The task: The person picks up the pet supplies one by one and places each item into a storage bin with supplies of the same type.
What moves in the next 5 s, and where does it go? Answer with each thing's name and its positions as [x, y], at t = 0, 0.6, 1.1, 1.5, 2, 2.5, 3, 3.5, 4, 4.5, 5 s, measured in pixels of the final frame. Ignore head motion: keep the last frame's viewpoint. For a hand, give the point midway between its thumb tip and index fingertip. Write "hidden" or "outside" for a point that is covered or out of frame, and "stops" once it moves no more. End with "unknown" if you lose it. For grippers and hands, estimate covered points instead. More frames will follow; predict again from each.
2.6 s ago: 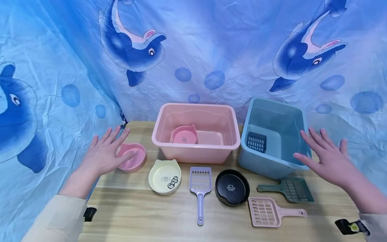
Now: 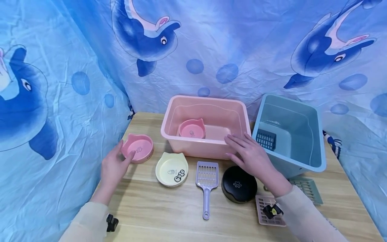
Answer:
pink cat-ear pet bowl: [138, 148] [138, 148] [138, 148] [138, 148] [139, 147] [141, 149] [134, 140] [129, 122] [144, 113] [176, 104] [210, 115]
left hand: [122, 147] [113, 147] [118, 150] [120, 154] [121, 153] [122, 155] [114, 143] [104, 120] [120, 108] [156, 100] [194, 108]
right hand: [223, 148] [226, 147] [229, 145] stops

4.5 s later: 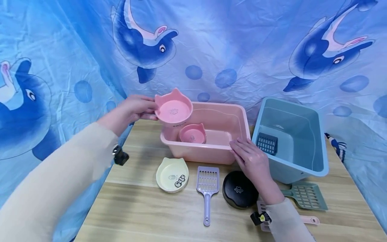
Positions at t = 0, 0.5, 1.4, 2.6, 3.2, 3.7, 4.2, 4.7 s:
pink cat-ear pet bowl: [174, 110] [208, 119] [222, 132] [220, 139] stops
left hand: [155, 105] [192, 113] [212, 124] [209, 128] [205, 111] [170, 111] [141, 128] [143, 156]

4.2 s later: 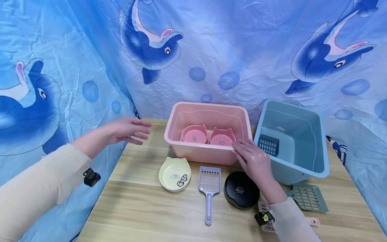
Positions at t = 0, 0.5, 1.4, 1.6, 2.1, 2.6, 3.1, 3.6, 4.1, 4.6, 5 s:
cream cat-ear pet bowl: [175, 175] [175, 175] [175, 175] [175, 175] [175, 173] [173, 177] [162, 174] [179, 142] [201, 123] [202, 126] [202, 129]
left hand: [146, 128] [147, 155] [158, 170] [159, 170] [159, 172] [157, 175] [146, 168] [160, 131] [184, 116] [186, 119] [186, 123]

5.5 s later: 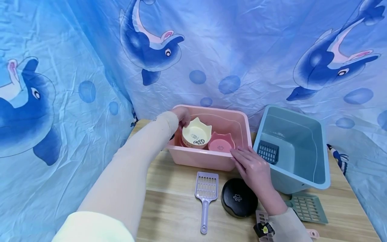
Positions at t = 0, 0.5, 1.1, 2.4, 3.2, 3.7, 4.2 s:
right hand: [228, 156] [228, 156] [228, 157] [229, 156] [229, 157] [237, 169] [242, 182]

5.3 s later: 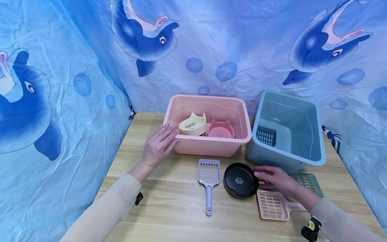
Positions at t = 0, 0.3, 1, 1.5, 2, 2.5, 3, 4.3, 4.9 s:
black paw-print pet bowl: [241, 180] [240, 180] [238, 181] [237, 185] [238, 184] [238, 149] [224, 120] [221, 131] [220, 133]
right hand: [253, 172] [251, 173] [247, 174] [245, 174] [243, 171] [242, 131] [225, 103] [216, 119] [217, 123]

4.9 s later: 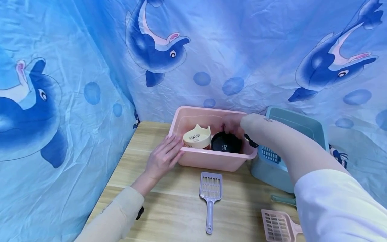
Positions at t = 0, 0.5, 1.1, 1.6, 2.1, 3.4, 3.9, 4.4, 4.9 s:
left hand: [180, 149] [181, 148] [181, 147] [180, 148] [181, 146] [185, 175] [190, 185] [198, 198] [205, 201]
right hand: [222, 135] [223, 127] [254, 126] [288, 144] [305, 164] [312, 178] stops

